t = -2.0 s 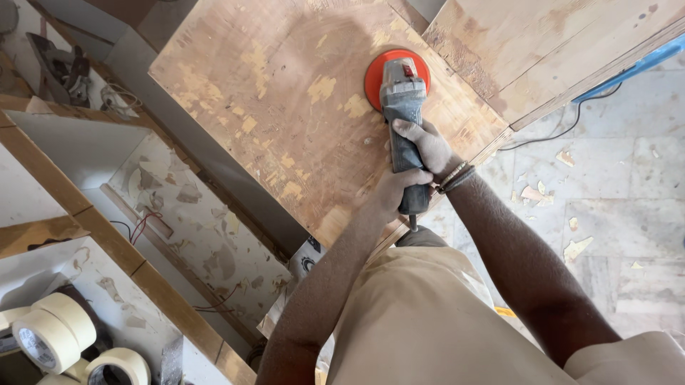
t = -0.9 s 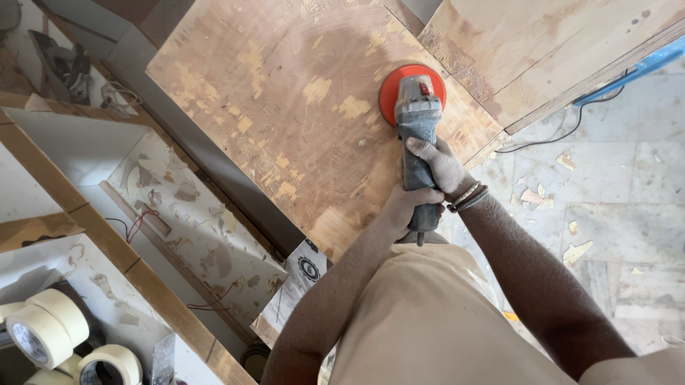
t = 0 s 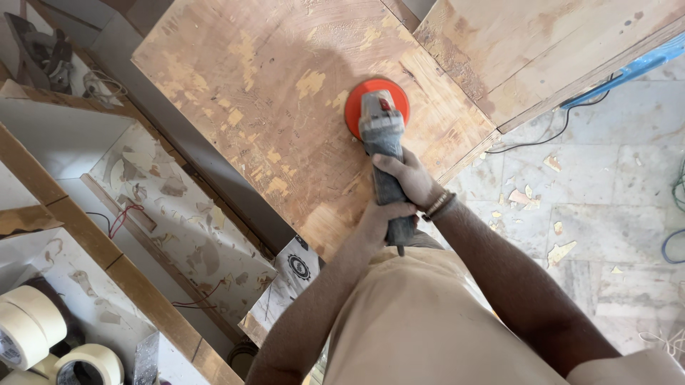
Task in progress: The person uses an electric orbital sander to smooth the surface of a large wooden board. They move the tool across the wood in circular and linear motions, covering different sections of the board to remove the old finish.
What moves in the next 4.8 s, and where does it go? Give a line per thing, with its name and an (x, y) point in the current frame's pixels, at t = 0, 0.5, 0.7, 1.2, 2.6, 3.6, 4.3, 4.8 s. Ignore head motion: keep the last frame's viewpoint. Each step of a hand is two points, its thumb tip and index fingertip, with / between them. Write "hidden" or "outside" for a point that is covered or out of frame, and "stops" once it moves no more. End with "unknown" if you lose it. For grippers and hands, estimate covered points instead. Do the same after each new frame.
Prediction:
grey electric sander with orange disc: (383, 148) (431, 148) (476, 129) (564, 85) (554, 59) (532, 46) (511, 39) (498, 34)
left hand: (410, 208)/(413, 201) (459, 213)/(460, 204) (520, 205)/(516, 184) (643, 165)/(640, 155) (654, 125)/(651, 113) (628, 105)/(624, 87) (596, 89)/(595, 78) (583, 80)/(582, 70)
right hand: (378, 157)/(375, 156) (424, 159)/(419, 158) (461, 160)/(463, 140) (536, 135)/(543, 112) (540, 103)/(549, 84) (520, 86)/(529, 66) (498, 77)/(504, 61) (486, 68)/(494, 52)

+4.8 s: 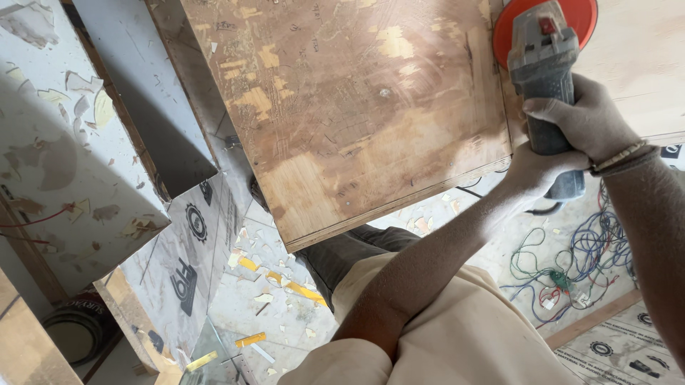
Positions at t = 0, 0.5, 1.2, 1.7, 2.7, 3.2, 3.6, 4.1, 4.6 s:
grey electric sander with orange disc: (546, 81) (574, 66) (542, 69) (543, 68) (543, 77) (548, 57) (540, 61) (547, 68) (554, 92)
left hand: (587, 163)/(579, 154) (598, 159)/(587, 151) (576, 155)/(568, 148) (573, 152)/(569, 148) (587, 156)/(577, 149) (592, 132)/(580, 124) (587, 137)/(577, 131) (594, 146)/(582, 137) (593, 172)/(582, 161)
right hand: (532, 107)/(536, 97) (558, 95)/(558, 79) (529, 98)/(529, 84) (526, 96)/(528, 83) (533, 102)/(536, 88) (536, 80)/(541, 64) (528, 88)/(534, 73) (536, 95)/(543, 80) (541, 117)/(545, 103)

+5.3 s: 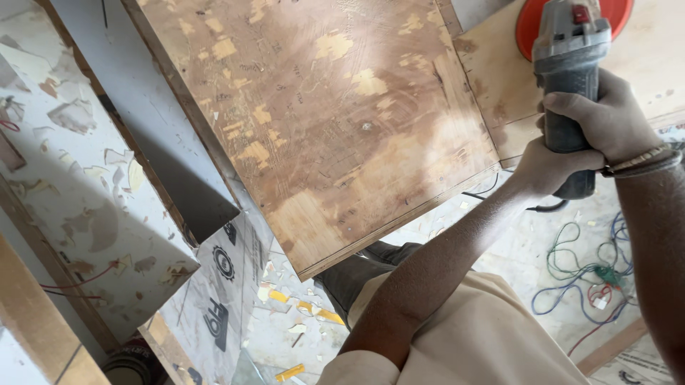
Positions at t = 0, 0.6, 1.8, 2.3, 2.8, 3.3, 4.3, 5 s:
grey electric sander with orange disc: (570, 75) (549, 200) (440, 122) (448, 88) (451, 87) (451, 87) (426, 80) (396, 127)
left hand: (598, 163)/(590, 157) (596, 272)/(589, 254) (438, 195)/(435, 192) (448, 164)/(443, 163) (453, 169)/(448, 167) (452, 166)/(447, 165) (434, 168)/(427, 161) (413, 207)/(409, 203)
right hand: (554, 104)/(553, 88) (545, 227)/(552, 208) (437, 128)/(423, 124) (451, 86)/(432, 90) (453, 88)/(433, 93) (452, 87)/(436, 89) (428, 81)/(412, 86) (394, 135)/(381, 137)

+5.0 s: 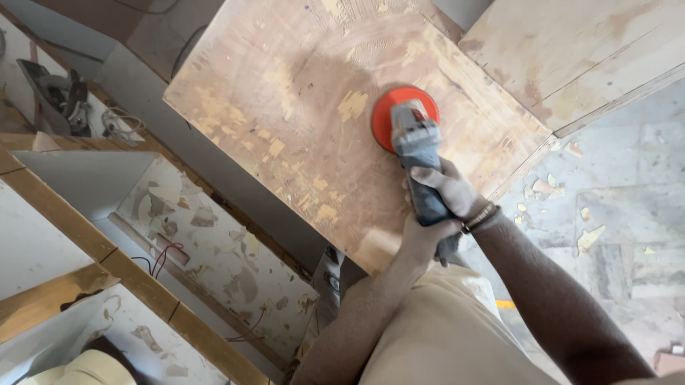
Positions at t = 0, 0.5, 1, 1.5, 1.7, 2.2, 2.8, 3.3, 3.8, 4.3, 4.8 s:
grey electric sander with orange disc: (418, 158) (433, 209) (458, 207) (463, 215) (432, 231) (443, 228) (391, 262) (470, 236) (439, 279) (472, 268) (491, 256)
left hand: (456, 222)/(454, 217) (495, 256)/(494, 247) (515, 250)/(508, 242) (509, 255)/(506, 245) (489, 270)/(483, 255) (492, 272)/(485, 253) (458, 277)/(456, 263) (529, 287)/(521, 270) (502, 309)/(498, 295) (535, 296)/(529, 280) (552, 293)/(544, 276)
right hand: (416, 171)/(409, 169) (437, 222)/(428, 212) (462, 219)/(455, 219) (467, 231)/(456, 229) (437, 247)/(432, 243) (450, 245)/(440, 239) (404, 277)/(396, 267) (477, 262)/(469, 260) (447, 296)/(441, 286) (484, 288)/(471, 277) (500, 271)/(484, 262)

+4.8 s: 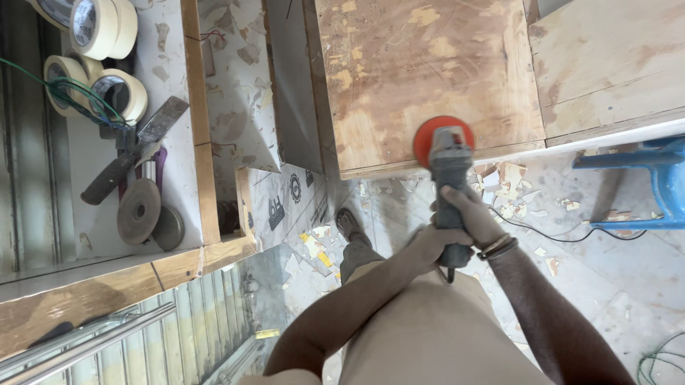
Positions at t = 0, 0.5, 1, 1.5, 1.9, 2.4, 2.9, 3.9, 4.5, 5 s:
grey electric sander with orange disc: (449, 180) (404, 141) (399, 133) (380, 125) (375, 128) (434, 79) (468, 21) (416, 5) outside outside
black power cord: (557, 240) (557, 240) (557, 240) (557, 240) (557, 240) (557, 240) (557, 240) (385, 215) (394, 266) (362, 172)
left hand: (468, 239)/(471, 231) (428, 192)/(434, 191) (420, 181)/(426, 182) (407, 169)/(414, 168) (404, 173)/(408, 169) (435, 124)/(439, 130) (466, 71)/(467, 81) (406, 75)/(420, 61) (477, 35)/(488, 23) (450, 4)/(460, 1)
right hand: (448, 190)/(439, 187) (400, 146)/(397, 148) (396, 138)/(392, 142) (377, 129)/(374, 131) (373, 135)/(371, 137) (430, 76)/(422, 85) (465, 15)/(456, 23) (401, 233)/(409, 227) outside (449, 184)/(451, 198)

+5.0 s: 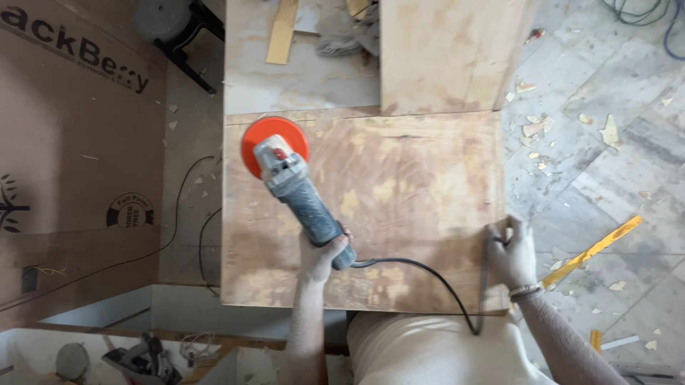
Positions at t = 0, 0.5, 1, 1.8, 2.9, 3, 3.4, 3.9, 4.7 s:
grey electric sander with orange disc: (295, 192) (295, 194) (327, 201) (315, 162) (312, 159) (315, 159) (311, 159) (316, 156) (316, 154)
black power cord: (455, 297) (428, 345) (453, 269) stops
left hand: (345, 238)/(340, 227) (327, 245)/(321, 230) (338, 258)/(342, 238) (328, 213)/(333, 202) (330, 212)/(334, 198) (331, 213)/(334, 199) (328, 212)/(330, 196) (331, 212)/(331, 195) (329, 209)/(333, 201)
right hand: (489, 228)/(502, 225) (472, 234)/(484, 223) (348, 242)/(346, 222) (304, 168)/(304, 162) (296, 170)/(298, 165) (297, 168)/(299, 164) (294, 167)/(297, 163) (298, 164)/(300, 158) (298, 161)/(300, 156)

